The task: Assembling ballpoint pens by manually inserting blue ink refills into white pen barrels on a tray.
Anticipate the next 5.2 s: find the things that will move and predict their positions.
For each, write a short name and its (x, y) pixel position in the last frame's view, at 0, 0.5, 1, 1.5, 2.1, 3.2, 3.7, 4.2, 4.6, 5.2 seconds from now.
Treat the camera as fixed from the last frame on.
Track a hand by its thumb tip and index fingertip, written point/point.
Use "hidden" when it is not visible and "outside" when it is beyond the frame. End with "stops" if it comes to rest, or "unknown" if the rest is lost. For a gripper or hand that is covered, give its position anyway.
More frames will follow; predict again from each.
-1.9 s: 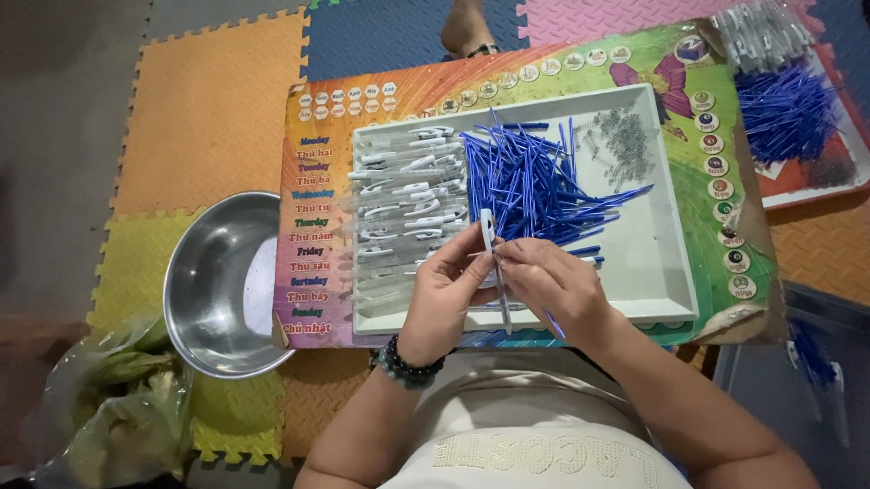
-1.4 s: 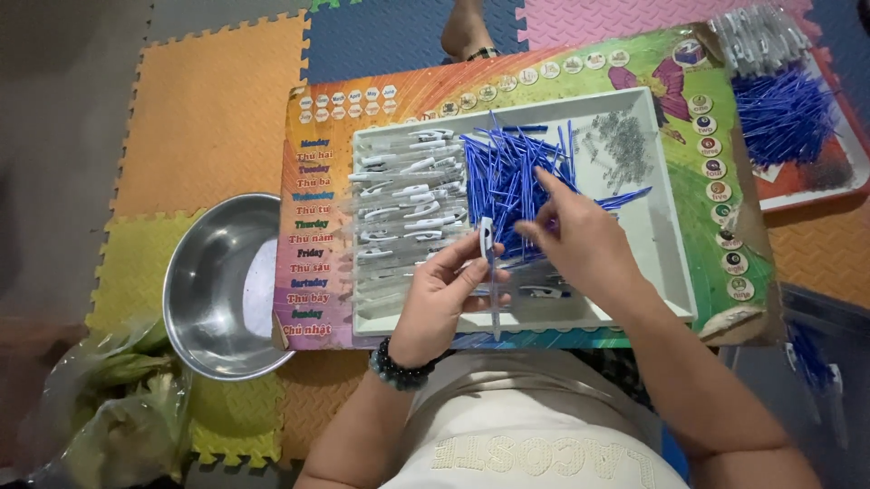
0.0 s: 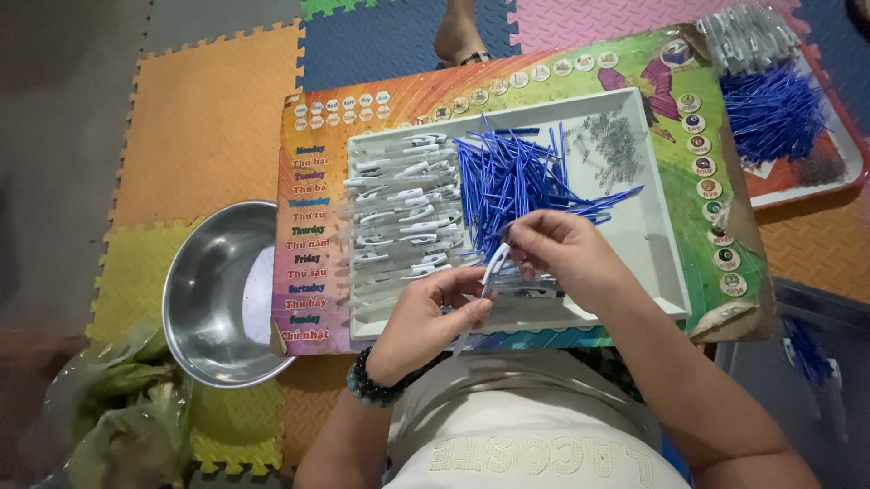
clear pen barrel with white clip: (483, 295) (479, 305) (392, 181) hidden hidden hidden hidden hidden hidden hidden
clear pen barrel with white clip: hidden hidden (464, 310) (464, 310) (466, 309) (469, 361) hidden hidden hidden (443, 367)
blue ink refill: hidden (536, 227) (668, 118) (675, 116) (655, 158) (515, 284) (584, 254) (610, 245) (625, 237) (607, 229)
left hand: (487, 304)/(485, 268) (484, 315)/(485, 273) (378, 205)/(388, 181) (423, 230)/(433, 212) (428, 307)/(437, 319) (459, 227)/(454, 201) (487, 383)/(476, 385) (459, 356)/(466, 329) (452, 362)/(465, 341) (428, 382)/(458, 359)
right hand: (518, 229)/(508, 230) (537, 219)/(527, 225) (653, 124)/(642, 140) (668, 119)/(662, 117) (611, 183)/(624, 166) (494, 308)/(496, 296) (549, 274)/(549, 266) (570, 265)/(571, 257) (581, 258)/(584, 252) (567, 249)/(570, 247)

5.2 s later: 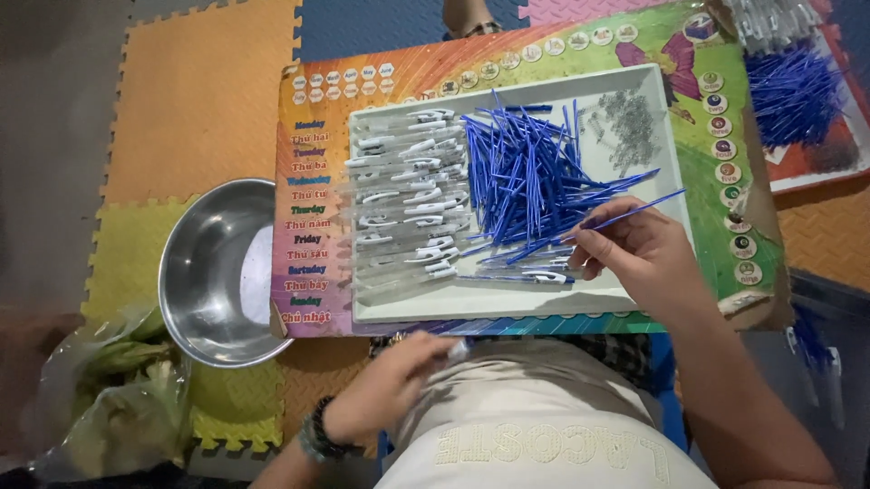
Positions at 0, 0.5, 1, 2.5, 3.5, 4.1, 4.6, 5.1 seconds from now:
clear pen barrel with white clip: (449, 353) (267, 176) (331, 162) (506, 263) (515, 285) (505, 292) (496, 289) (495, 291)
blue ink refill: (625, 215) (616, 217) (618, 218) (566, 260) hidden hidden hidden hidden
blue pen plunger: hidden hidden hidden hidden (530, 231) (525, 229) (524, 212) (535, 207)
left hand: (433, 368)/(464, 345) (258, 172)/(299, 160) (338, 172)/(357, 173) (509, 265)/(501, 221) (519, 285)/(520, 245) (506, 290)/(513, 252) (498, 289)/(510, 253) (497, 293)/(510, 254)
right hand: (582, 235)/(585, 233) (566, 247)/(571, 234) (571, 249)/(574, 235) (510, 252)/(520, 248) (526, 227)/(530, 232) (528, 230)/(526, 235) (539, 212)/(523, 202) (541, 215)/(530, 186)

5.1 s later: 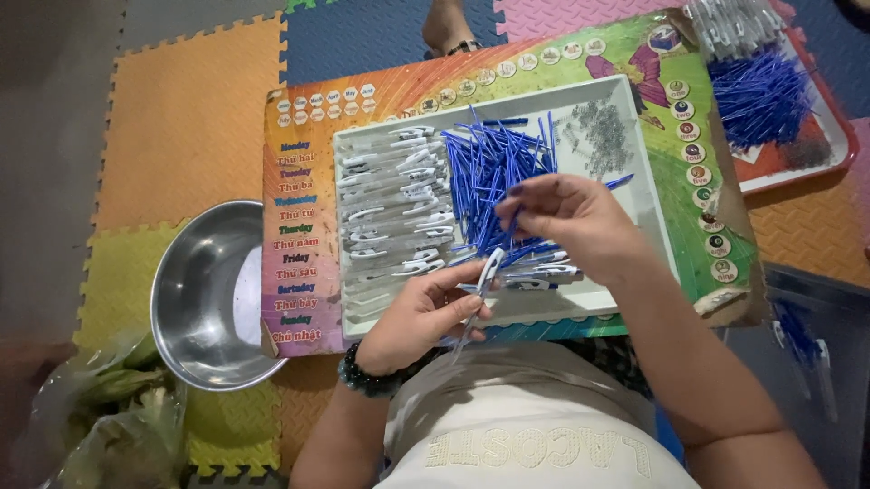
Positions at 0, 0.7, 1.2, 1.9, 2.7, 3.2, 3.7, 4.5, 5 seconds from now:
clear pen barrel with white clip: (478, 299) (467, 304) (448, 302) (334, 222) hidden hidden hidden hidden hidden
clear pen barrel with white clip: hidden hidden hidden (505, 286) (505, 286) (507, 290) (491, 268) (490, 272) (494, 275)
blue ink refill: hidden hidden (481, 256) (594, 163) (652, 113) (666, 131) (584, 207) (550, 246) (550, 245)
left hand: (481, 300)/(492, 262) (472, 273)/(481, 260) (459, 274)/(466, 270) (347, 237)/(330, 211) (475, 281)/(474, 274) (483, 292)/(500, 305) (489, 262)/(488, 237) (492, 271)/(495, 234) (497, 275)/(497, 237)
right hand: (520, 222)/(508, 195) (498, 246)/(473, 254) (494, 246)/(475, 241) (576, 200)/(595, 163) (626, 127)/(633, 137) (652, 131)/(647, 132) (550, 231)/(559, 217) (511, 254)/(518, 243) (508, 259)/(518, 245)

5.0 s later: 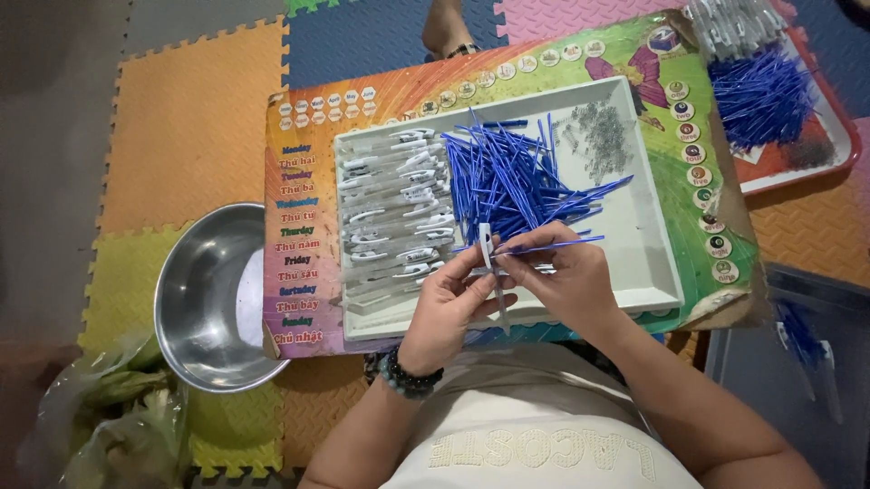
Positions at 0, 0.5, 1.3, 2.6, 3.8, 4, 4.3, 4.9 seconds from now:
clear pen barrel with white clip: (493, 276) (492, 275) (499, 291) (482, 300) (397, 253) (392, 275) hidden hidden
clear pen barrel with white clip: (530, 274) (530, 274) (530, 274) (530, 274) (530, 274) (530, 274) (530, 274) (505, 253)
blue ink refill: (549, 246) (545, 267) hidden hidden hidden hidden hidden hidden
blue ink refill: hidden hidden hidden hidden (642, 106) (647, 85) (655, 89) (644, 173)
blue pen plunger: hidden hidden (505, 232) (593, 158) stops
left hand: (496, 276)/(496, 238) (494, 275)/(491, 237) (500, 288)/(503, 254) (484, 279)/(497, 268) (388, 274)/(400, 248) (407, 287)/(411, 267) (451, 282)/(459, 268) (502, 262)/(510, 244)
right hand: (507, 260)/(517, 246) (496, 261)/(505, 256) (509, 232)/(512, 231) (514, 247)/(490, 264) (643, 100)/(625, 96) (642, 76)/(621, 89) (651, 73)/(619, 91) (593, 193)/(591, 191)

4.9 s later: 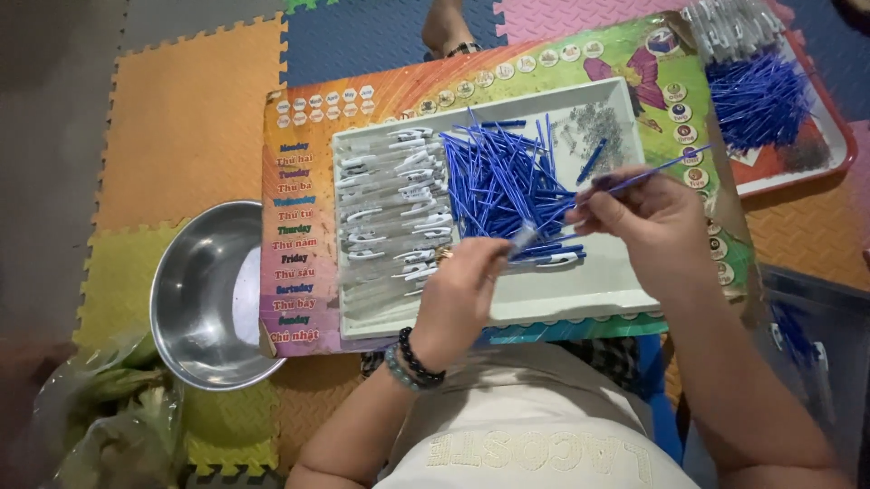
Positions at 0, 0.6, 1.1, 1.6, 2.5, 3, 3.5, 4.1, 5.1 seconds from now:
clear pen barrel with white clip: (503, 254) (494, 263) (494, 268) (491, 267) (491, 285) (483, 307) (481, 301) (457, 322) (401, 291)
blue ink refill: (642, 177) (571, 239) (559, 240) (551, 252) hidden hidden hidden hidden hidden
blue ink refill: hidden hidden hidden hidden hidden hidden hidden (507, 253) (510, 288)
blue pen plunger: hidden hidden hidden hidden (505, 227) (547, 186) hidden hidden hidden
left hand: (500, 264)/(508, 246) (492, 272)/(499, 236) (494, 276)/(500, 238) (493, 278)/(490, 237) (488, 291)/(495, 252) (480, 317)/(493, 279) (477, 312)/(488, 271) (470, 295)/(480, 279) (408, 296)/(418, 288)
right hand: (591, 196)/(589, 194) (514, 256)/(522, 244) (511, 250)/(519, 239) (499, 251)/(509, 243) (504, 219)/(502, 223) (562, 171)/(550, 171) (506, 238)/(500, 248) (523, 225)/(516, 232) (505, 301)/(513, 287)

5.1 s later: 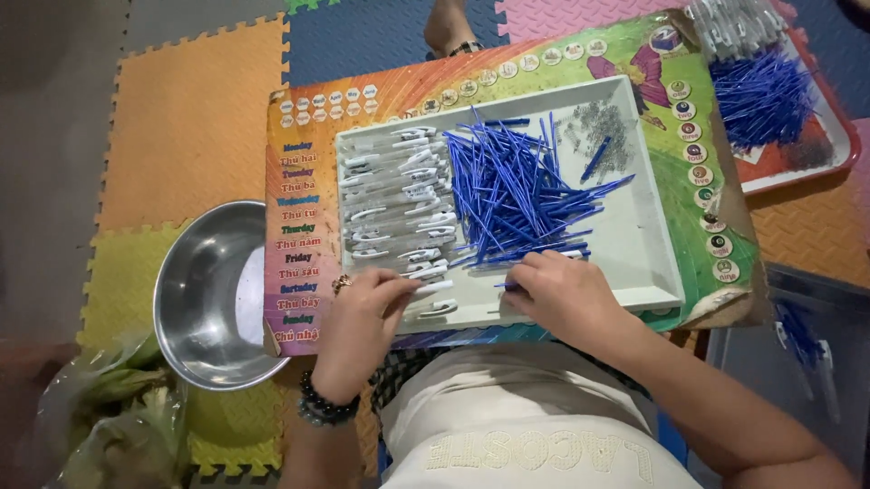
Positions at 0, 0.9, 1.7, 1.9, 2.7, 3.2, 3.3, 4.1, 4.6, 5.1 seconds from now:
clear pen barrel with white clip: hidden (536, 260) (508, 246) (482, 253) (491, 272) (491, 272) (491, 272) (484, 272) (496, 285) (493, 303)
blue ink refill: (514, 287) hidden (594, 131) (619, 163) (555, 239) (555, 253) (554, 254) hidden hidden hidden
blue pen plunger: hidden hidden hidden hidden hidden hidden hidden hidden (512, 236) (556, 187)
left hand: (411, 295)/(422, 288) (504, 300)/(511, 274) (494, 259)/(503, 240) (478, 260)/(484, 228) (493, 280)/(492, 246) (492, 283)/(486, 249) (494, 281)/(487, 247) (485, 275)/(484, 245) (494, 292)/(503, 255) (493, 312)/(506, 275)
right hand: (508, 300)/(516, 286) (604, 177)/(595, 160) (587, 137)/(575, 144) (626, 151)/(596, 181) (510, 257)/(522, 243) (507, 261)/(513, 269) (506, 259)/(509, 267) (522, 250)/(546, 170) (507, 231)/(507, 232) (577, 167)/(564, 164)

